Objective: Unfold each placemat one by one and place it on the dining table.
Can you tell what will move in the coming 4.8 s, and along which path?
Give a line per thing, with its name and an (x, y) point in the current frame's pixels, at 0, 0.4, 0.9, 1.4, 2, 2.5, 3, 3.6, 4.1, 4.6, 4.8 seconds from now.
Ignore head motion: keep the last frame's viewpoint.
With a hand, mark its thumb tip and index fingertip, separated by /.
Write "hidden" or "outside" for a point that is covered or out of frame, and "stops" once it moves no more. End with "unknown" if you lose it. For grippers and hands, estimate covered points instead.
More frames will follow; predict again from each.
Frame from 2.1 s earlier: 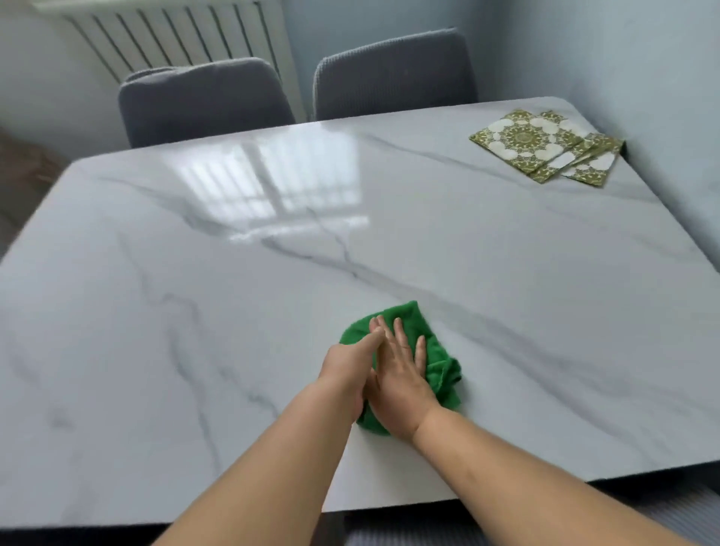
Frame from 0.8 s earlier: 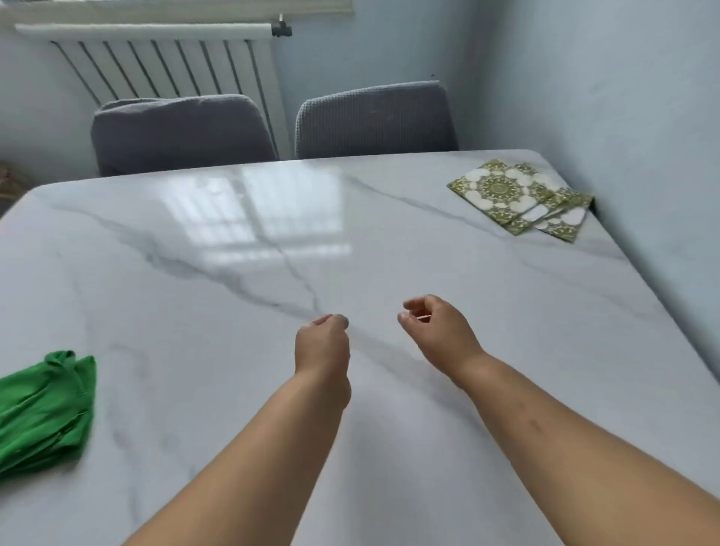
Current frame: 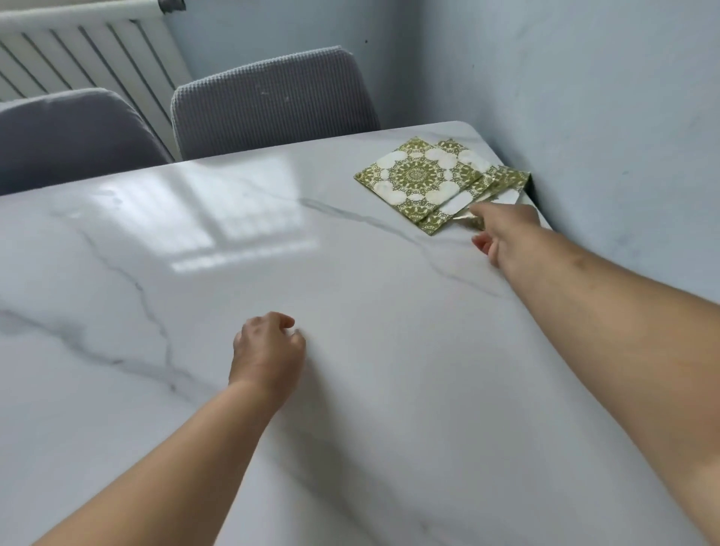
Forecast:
green and white patterned placemat: (415, 176) (416, 175) (417, 175) (381, 188) (235, 337) (107, 397) (101, 434) (241, 396) (235, 199) (295, 188) (298, 189)
green and white patterned placemat: (504, 188) (505, 179) (505, 172) (475, 180) (373, 359) outside outside outside (188, 378) (192, 371) (195, 369)
green and white patterned placemat: hidden hidden hidden hidden hidden hidden hidden outside (62, 324) (89, 319) (93, 313)
left hand: (289, 329)/(291, 318) (294, 325)/(290, 319) (309, 334)/(288, 302) (311, 330)/(290, 305) (218, 410)/(231, 372) outside/(24, 469) outside/(28, 514) outside/(3, 469) (59, 320)/(60, 297) (85, 312)/(88, 294) (91, 308)/(93, 290)
right hand: (469, 205)/(478, 214) (462, 180)/(472, 188) (431, 180)/(441, 188) (401, 204)/(408, 189) (293, 384)/(318, 354) (164, 428)/(166, 439) (123, 450)/(141, 444) (252, 370)/(254, 367) (258, 162)/(246, 165) (329, 206)/(325, 197) (332, 211)/(337, 200)

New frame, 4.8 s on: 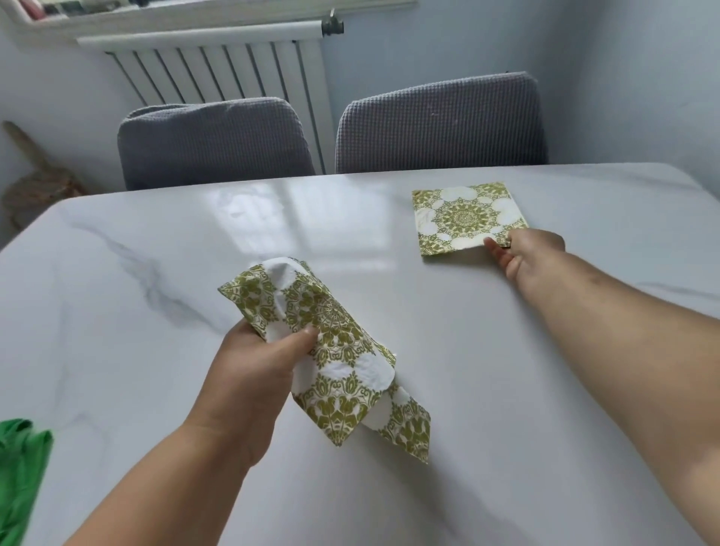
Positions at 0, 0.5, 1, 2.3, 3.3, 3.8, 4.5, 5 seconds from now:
green and white patterned placemat: (401, 419) (405, 412) (454, 448) outside outside outside outside outside
green and white patterned placemat: (321, 335) (327, 326) (347, 316) outside outside outside hidden outside
left hand: (317, 328)/(327, 309) (324, 318)/(331, 299) (325, 336)/(337, 281) outside outside outside unknown
right hand: (512, 248)/(512, 236) (528, 227)/(537, 228) (476, 334)/(409, 375) outside outside outside outside outside

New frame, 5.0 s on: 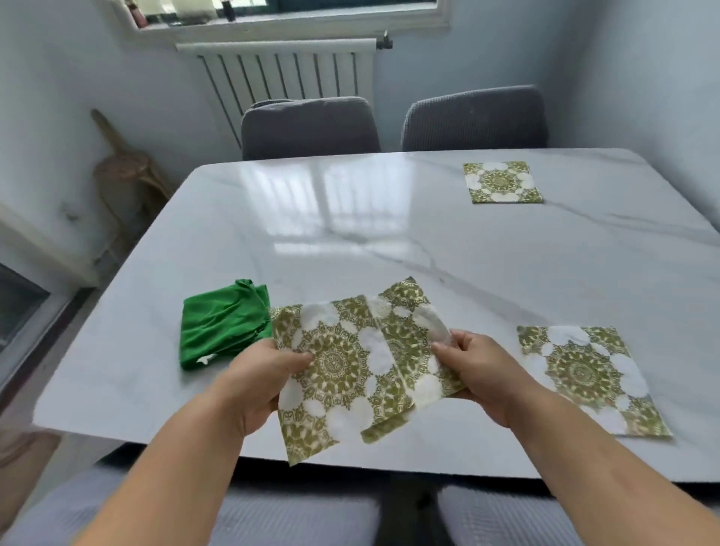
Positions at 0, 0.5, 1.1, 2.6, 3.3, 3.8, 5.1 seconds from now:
green and white patterned placemat: (407, 343) (363, 324) (365, 325) (298, 387) stops
green and white patterned placemat: (332, 362) (210, 322) (213, 339) (198, 293) (259, 250) (270, 173) (303, 183)
left hand: (312, 359)/(313, 353) (179, 311)/(192, 315) (169, 325)/(182, 324) (162, 275)/(173, 268) (224, 248)/(228, 251) (215, 224)/(220, 222) (223, 234)/(228, 230)
right hand: (430, 343)/(422, 343) (353, 312)/(344, 311) (315, 316)/(309, 307) (268, 329)/(287, 333) (287, 249)/(290, 245) (284, 168)/(287, 168) (328, 183)/(341, 178)

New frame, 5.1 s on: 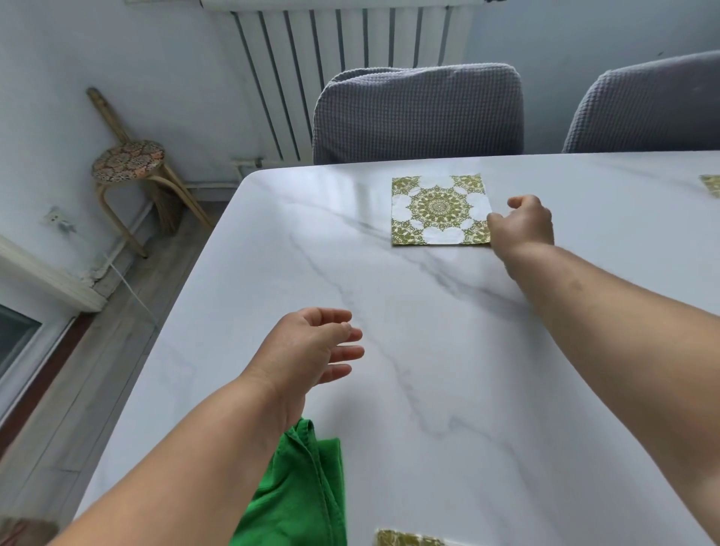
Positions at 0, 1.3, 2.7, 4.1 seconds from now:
green cloth: (298, 495) (290, 482) (310, 520) (299, 224)
left hand: (347, 329)/(352, 317) outside/(43, 506) (214, 436)/(255, 416) (278, 146)/(290, 151)
right hand: (496, 211)/(512, 202) outside/(315, 535) outside (275, 184)/(298, 202)

